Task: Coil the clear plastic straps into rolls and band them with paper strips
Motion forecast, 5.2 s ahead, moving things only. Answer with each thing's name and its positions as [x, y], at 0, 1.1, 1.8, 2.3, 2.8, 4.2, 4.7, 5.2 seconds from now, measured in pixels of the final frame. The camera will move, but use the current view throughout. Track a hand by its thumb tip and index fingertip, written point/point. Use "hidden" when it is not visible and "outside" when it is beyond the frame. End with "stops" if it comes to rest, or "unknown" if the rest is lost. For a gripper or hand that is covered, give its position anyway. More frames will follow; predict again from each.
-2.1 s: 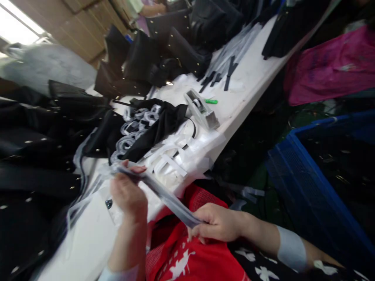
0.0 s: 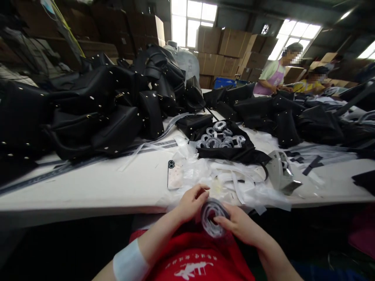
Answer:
strap in clear plastic sleeve: [214, 218] [220, 250] [227, 250] [226, 242] [226, 235] hidden hidden [226, 234]
left hand: [213, 196]/[213, 195] [223, 229]/[224, 237] [230, 232]/[231, 243] unknown
right hand: [213, 218]/[211, 215] [217, 254]/[212, 247] [264, 181]/[258, 182] [250, 173]/[252, 171] [255, 163]/[257, 162] [252, 165]/[252, 161] [256, 164]/[256, 161] [266, 158]/[266, 158]

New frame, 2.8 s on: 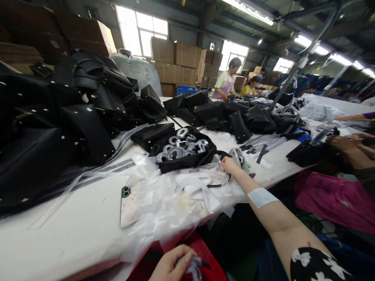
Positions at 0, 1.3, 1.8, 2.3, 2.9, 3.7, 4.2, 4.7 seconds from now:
strap in clear plastic sleeve: [194, 268] hidden hidden [194, 265] outside outside outside outside
white and tan paper strip: hidden hidden hidden [219, 163] [196, 191] [178, 268] stops
right hand: [219, 165]/[221, 164] [218, 167]/[218, 164] [221, 166]/[220, 162] [226, 159]/[226, 159] [207, 195]/[205, 194] outside/[188, 276] [194, 266]/[194, 280] [196, 249]/[198, 264]

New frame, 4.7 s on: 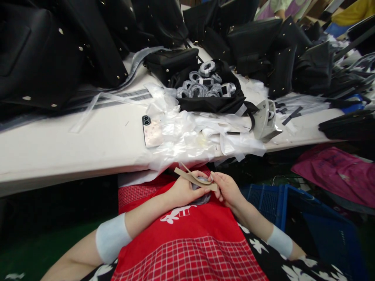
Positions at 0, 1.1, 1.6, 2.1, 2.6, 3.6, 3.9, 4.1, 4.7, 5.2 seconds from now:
white and tan paper strip: [196, 180] [206, 164] [208, 181] [208, 181] [207, 168] [217, 189] [211, 192] [213, 190] [209, 191] [199, 182]
left hand: [210, 190]/[209, 180] [206, 181]/[207, 183] [207, 180]/[209, 185] [207, 179]/[210, 187] [204, 175]/[204, 182] [198, 173]/[200, 179] [198, 174]/[201, 179] [198, 174]/[201, 180] stops
right hand: [212, 172]/[209, 182] [208, 167]/[209, 173] [210, 179]/[213, 187] [210, 179]/[212, 188] [237, 128]/[239, 125] [229, 195]/[223, 184] [221, 191]/[224, 196] [216, 190]/[225, 201] [212, 190]/[216, 196] [200, 184]/[203, 187]

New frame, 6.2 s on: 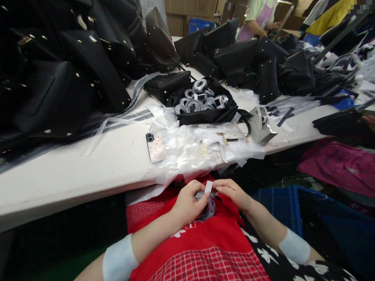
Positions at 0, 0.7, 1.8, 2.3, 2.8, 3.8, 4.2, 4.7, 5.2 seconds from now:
strap in clear plastic sleeve: [206, 205] [208, 205] [210, 181] hidden hidden [209, 179] [208, 183] [201, 172] [202, 172]
white and tan paper strip: [209, 187] [211, 191] [216, 181] hidden hidden [215, 183] [211, 188] [200, 176] [200, 176]
left hand: [209, 193]/[208, 196] [212, 196]/[206, 190] [220, 183]/[214, 174] unknown
right hand: [212, 188]/[210, 196] [210, 191]/[209, 195] [267, 148]/[267, 138] [271, 126]/[267, 128] [271, 136]/[271, 140] [271, 138]/[270, 138] [263, 142]/[263, 147] [204, 181]/[209, 184] [203, 179]/[211, 185]

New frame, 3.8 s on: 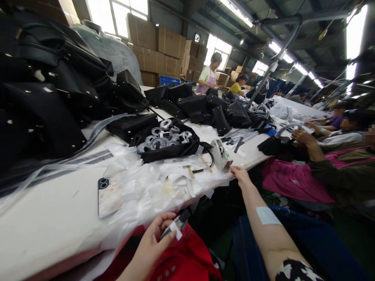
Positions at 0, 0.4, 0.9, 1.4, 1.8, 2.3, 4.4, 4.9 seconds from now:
strap in clear plastic sleeve: [176, 224] [178, 227] [169, 215] [170, 215] [167, 217] [169, 196] [173, 133] [173, 133]
white and tan paper strip: [176, 229] [171, 237] [159, 225] [159, 224] [154, 225] [158, 207] hidden hidden
strap in clear plastic sleeve: hidden hidden hidden hidden hidden hidden [126, 200] [174, 135]
left hand: [177, 228]/[176, 216] [172, 236]/[170, 222] [163, 226]/[157, 215] [162, 225]/[159, 217] [155, 223]/[157, 220] [147, 221]/[150, 206] unknown
right hand: [230, 164]/[230, 165] [223, 170]/[224, 174] [161, 231]/[169, 233] [162, 227]/[174, 233] [155, 231]/[156, 229] [157, 205]/[156, 202] [91, 151]/[91, 155] unknown

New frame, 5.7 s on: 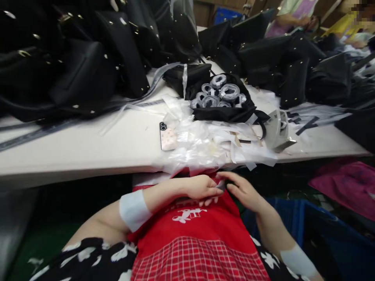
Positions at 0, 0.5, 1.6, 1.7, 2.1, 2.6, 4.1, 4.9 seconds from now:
strap in clear plastic sleeve: [221, 185] [205, 185] [211, 185] [212, 186] [216, 165] [234, 171] [223, 165] [220, 162]
left hand: [226, 194]/[215, 205] [193, 188]/[186, 200] [208, 185]/[203, 195] [208, 187]/[202, 195] [212, 146]/[217, 154] [222, 171]/[225, 174] [225, 151]/[234, 159] [219, 143]/[231, 164]
right hand: [228, 183]/[221, 178] [229, 183]/[232, 189] [227, 179]/[232, 190] [227, 180]/[232, 191] [212, 188]/[210, 186] [252, 173]/[239, 192] [215, 187]/[205, 195] [225, 177]/[219, 179]

